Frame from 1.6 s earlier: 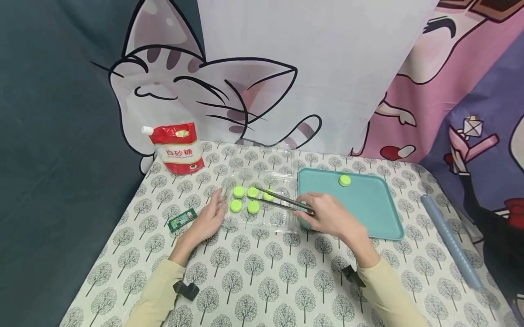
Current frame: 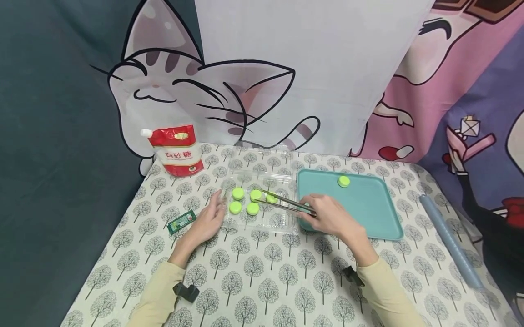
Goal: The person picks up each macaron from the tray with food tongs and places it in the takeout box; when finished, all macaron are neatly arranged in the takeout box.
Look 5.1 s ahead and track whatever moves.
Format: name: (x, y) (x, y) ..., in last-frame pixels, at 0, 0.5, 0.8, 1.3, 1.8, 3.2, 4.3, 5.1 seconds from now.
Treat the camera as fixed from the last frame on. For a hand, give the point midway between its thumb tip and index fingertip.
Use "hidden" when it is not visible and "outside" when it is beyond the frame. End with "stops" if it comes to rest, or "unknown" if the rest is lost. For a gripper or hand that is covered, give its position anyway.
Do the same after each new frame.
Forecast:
metal food tongs: (286, 203) (303, 198) (331, 193) (361, 192) (367, 199) (350, 197) (302, 214) (304, 214)
green macaron: (344, 182) (344, 182) (344, 182) (344, 182) (344, 181) (317, 176) (270, 209) (271, 210)
right hand: (298, 212) (316, 208) (343, 204) (372, 203) (377, 208) (360, 210) (312, 221) (316, 221)

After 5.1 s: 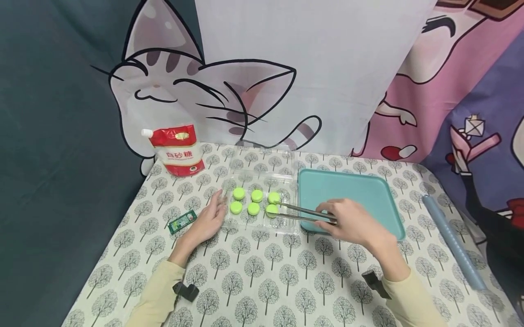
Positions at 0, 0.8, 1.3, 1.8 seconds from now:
metal food tongs: (305, 214) (378, 196) (420, 213) (419, 225)
right hand: (317, 222) (389, 210) (432, 226) (432, 237)

